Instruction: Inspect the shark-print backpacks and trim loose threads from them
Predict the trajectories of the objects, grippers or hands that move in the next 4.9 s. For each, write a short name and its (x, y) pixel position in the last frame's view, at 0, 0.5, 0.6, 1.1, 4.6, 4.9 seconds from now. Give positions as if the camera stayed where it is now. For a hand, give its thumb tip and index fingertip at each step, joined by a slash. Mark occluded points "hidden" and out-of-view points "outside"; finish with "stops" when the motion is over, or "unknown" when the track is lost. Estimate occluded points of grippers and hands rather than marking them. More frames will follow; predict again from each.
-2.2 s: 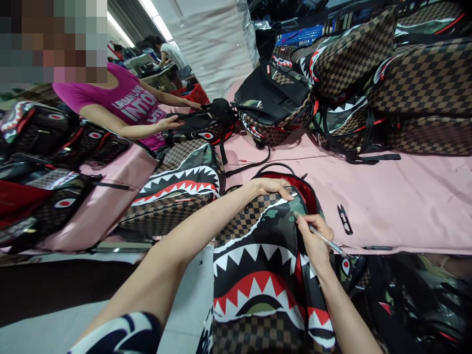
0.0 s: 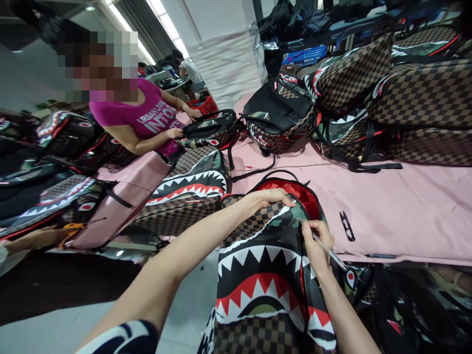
checkered camo shark-print backpack: (269, 272) (269, 272) (270, 272) (270, 273) hidden (273, 287)
black thread snips: (347, 226) (347, 226) (347, 226) (347, 226) (352, 223) (369, 237)
right hand: (305, 223)/(305, 227) (305, 223)/(305, 227) (305, 223)/(305, 227) (305, 223)/(306, 227) (346, 225)/(350, 225) (365, 236)/(365, 240)

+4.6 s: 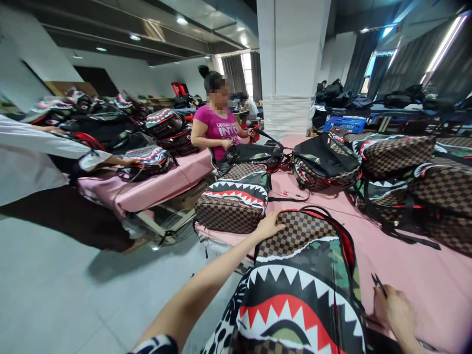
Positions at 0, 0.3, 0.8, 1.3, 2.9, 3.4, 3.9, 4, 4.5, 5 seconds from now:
checkered camo shark-print backpack: hidden (300, 315) (297, 305) (297, 302) (292, 324) (291, 314) (309, 344) (305, 337) (295, 313) (296, 302)
black thread snips: (380, 286) (401, 309) hidden hidden hidden hidden hidden hidden hidden hidden
right hand: (376, 284)/(379, 286) (400, 301)/(399, 307) outside/(357, 348) (338, 294)/(336, 299) (354, 352)/outside outside (319, 272)/(313, 261) (308, 269)/(304, 262) (322, 282)/(323, 288) (322, 280)/(322, 286)

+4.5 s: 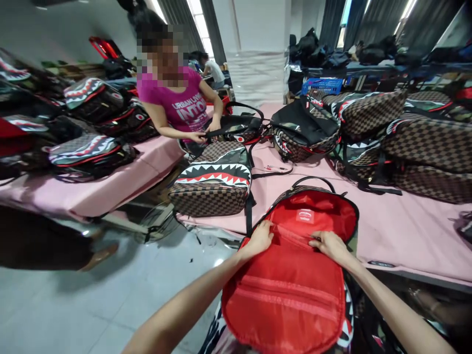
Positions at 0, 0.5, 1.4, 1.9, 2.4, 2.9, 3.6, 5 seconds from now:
checkered camo shark-print backpack: (291, 270) (292, 262) (310, 253) (317, 255) (328, 259) (323, 257) (320, 254) (340, 267)
black thread snips: hidden hidden (362, 231) (368, 228) (376, 222) (370, 237) (387, 242) hidden
left hand: (273, 234)/(275, 227) (278, 226)/(284, 216) (284, 181)/(285, 180) unknown
right hand: (312, 242)/(314, 246) (312, 240)/(313, 245) (350, 226)/(340, 222) unknown

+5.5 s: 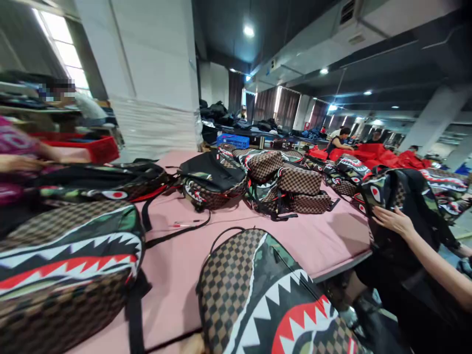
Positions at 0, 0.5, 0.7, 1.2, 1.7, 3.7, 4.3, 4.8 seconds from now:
checkered camo shark-print backpack: (269, 300) (262, 303) (264, 305) (240, 306) (209, 306) outside outside outside
left hand: outside/(216, 353) (179, 316)/(194, 316) (195, 276)/(198, 277) unknown
right hand: (320, 275)/(319, 260) (421, 196)/(388, 181) (454, 184)/(398, 179) unknown

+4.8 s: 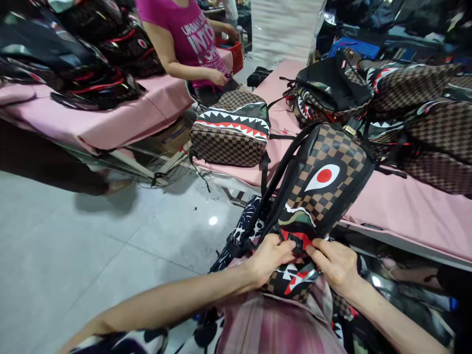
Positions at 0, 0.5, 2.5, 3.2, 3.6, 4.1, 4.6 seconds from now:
checkered camo shark-print backpack: (311, 211) (309, 214) hidden (311, 202) stops
right hand: (314, 253)/(306, 253) (314, 230)/(293, 224) unknown

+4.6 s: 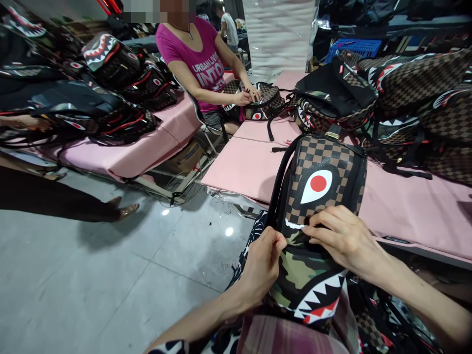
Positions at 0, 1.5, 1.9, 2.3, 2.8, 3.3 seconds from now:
left hand: (281, 242)/(280, 253) (287, 230)/(285, 243) (288, 232)/(287, 245) (289, 231)/(287, 246) (289, 231)/(287, 247) (312, 254)/(310, 240)
right hand: (314, 232)/(304, 231) (316, 235)/(307, 229) (315, 236)/(307, 233) (316, 236)/(309, 231) (316, 235)/(308, 234) (337, 234)/(327, 228)

